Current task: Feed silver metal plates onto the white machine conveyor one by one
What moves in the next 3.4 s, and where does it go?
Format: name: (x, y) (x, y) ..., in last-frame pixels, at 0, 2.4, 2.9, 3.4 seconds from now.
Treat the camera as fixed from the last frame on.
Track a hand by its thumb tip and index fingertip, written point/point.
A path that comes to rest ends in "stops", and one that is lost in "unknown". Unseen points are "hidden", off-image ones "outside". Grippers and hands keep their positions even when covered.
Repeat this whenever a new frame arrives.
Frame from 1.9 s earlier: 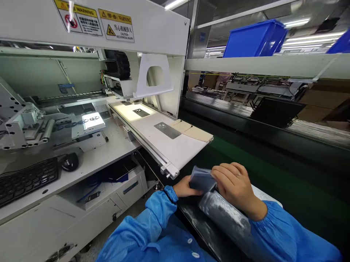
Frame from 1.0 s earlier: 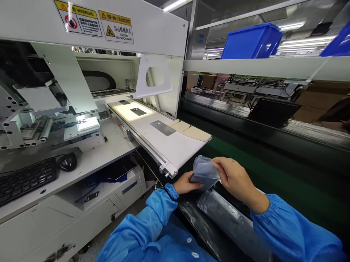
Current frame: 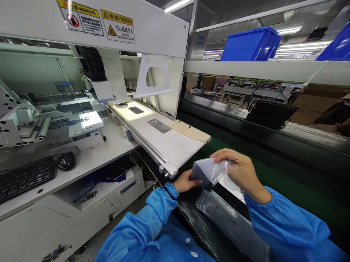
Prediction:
stack of silver metal plates: (202, 175) (193, 173) (205, 180) (226, 191)
left hand: (205, 183)/(204, 176) (200, 183)/(195, 178) (217, 208)/(225, 209) (232, 203)/(240, 199)

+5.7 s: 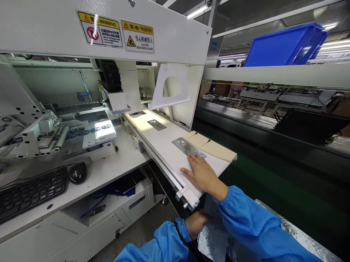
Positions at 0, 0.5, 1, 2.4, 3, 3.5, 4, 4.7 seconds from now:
stack of silver metal plates: hidden hidden (217, 228) (245, 229) (226, 221) (230, 224) (232, 232) (239, 217)
right hand: (181, 167)/(188, 156) (180, 166)/(187, 155) (220, 185)/(218, 170) (268, 239)/(268, 242) (245, 236)/(245, 209) (238, 245)/(241, 219) (241, 245)/(243, 220) (266, 254)/(267, 261)

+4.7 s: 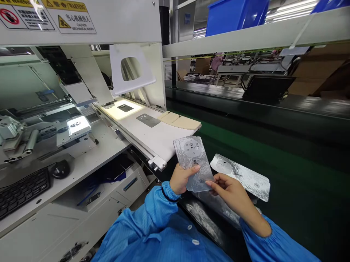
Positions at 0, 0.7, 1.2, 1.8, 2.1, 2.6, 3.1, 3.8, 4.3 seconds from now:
stack of silver metal plates: (193, 164) (193, 168) (186, 170) (182, 177) (183, 177) (185, 177) (184, 177) (186, 175) (186, 175)
silver metal plate: hidden (214, 173) (216, 166) (165, 130) (163, 129) (165, 129) (163, 130) (161, 126) (161, 126)
left hand: (200, 165)/(198, 157) (194, 165)/(204, 166) (182, 169)/(195, 169) (183, 177)/(191, 178) (182, 175)/(192, 179) (182, 175)/(192, 177) (182, 175)/(191, 176) (182, 176)/(192, 176) (183, 177)/(191, 177)
right hand: (206, 179)/(211, 186) (209, 175)/(207, 169) (217, 162)/(221, 160) (165, 139)/(165, 135) (166, 148)/(168, 139) (163, 150)/(167, 139) (162, 150)/(165, 138) (160, 145)/(164, 134) (160, 144)/(164, 134)

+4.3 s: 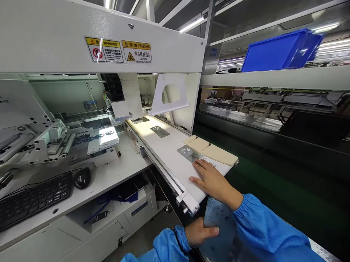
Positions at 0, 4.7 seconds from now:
stack of silver metal plates: (219, 229) (244, 235)
silver metal plate: (191, 155) (165, 137)
left hand: (217, 231)/(224, 232) outside/(254, 233)
right hand: (189, 177)/(192, 164) outside/(258, 250)

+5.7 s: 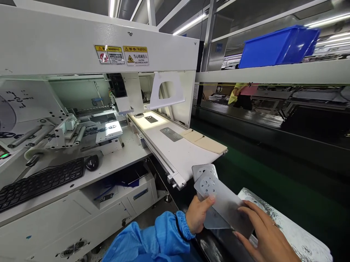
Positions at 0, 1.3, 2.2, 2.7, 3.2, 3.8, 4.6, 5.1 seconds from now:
stack of silver metal plates: (210, 198) (204, 201) (204, 201) (204, 201) (204, 201) (204, 201) (203, 201) (206, 198)
silver metal plate: (223, 202) (234, 193) (187, 151) (186, 149) (182, 144) (181, 142) (183, 140) (183, 140)
left hand: (214, 196)/(217, 190) (206, 208)/(213, 209) (205, 209)/(210, 206) (205, 209)/(211, 206) (205, 208)/(211, 204) (205, 208)/(212, 202) (203, 207)/(212, 207) (206, 201)/(218, 204)
right hand: (236, 226)/(236, 209) (245, 220)/(249, 207) (197, 163)/(199, 154) (193, 161)/(194, 152) (184, 163)/(186, 154) (182, 159)/(185, 151) (228, 193)/(224, 181) (238, 220)/(236, 208)

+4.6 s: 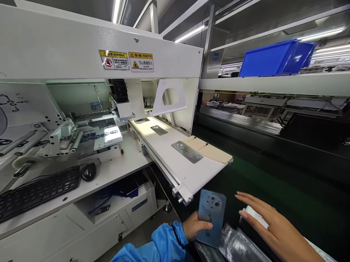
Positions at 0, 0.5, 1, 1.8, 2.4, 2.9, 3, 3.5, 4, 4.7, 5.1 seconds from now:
stack of silver metal plates: (211, 218) (220, 217) (244, 225) (294, 243) (297, 245) stops
plastic-wrapped pack of plates: (243, 249) (243, 249) (243, 249) (243, 249) outside outside outside outside (222, 222) (224, 228) (222, 226)
left hand: (212, 226)/(221, 224) (216, 219)/(228, 222) (241, 230)/(254, 243) (254, 230)/(249, 221) outside outside outside outside/(230, 229) (225, 244)/(226, 216) (222, 254)/(227, 230) (221, 253)/(227, 230)
right hand: (240, 211)/(234, 196) (254, 244)/(248, 227) (249, 259)/(246, 232) outside/(306, 257) outside/(263, 257) outside/(263, 258) outside/(264, 261) (257, 261)/(254, 249) (218, 226)/(231, 203) (297, 260)/(285, 239) outside/(288, 249)

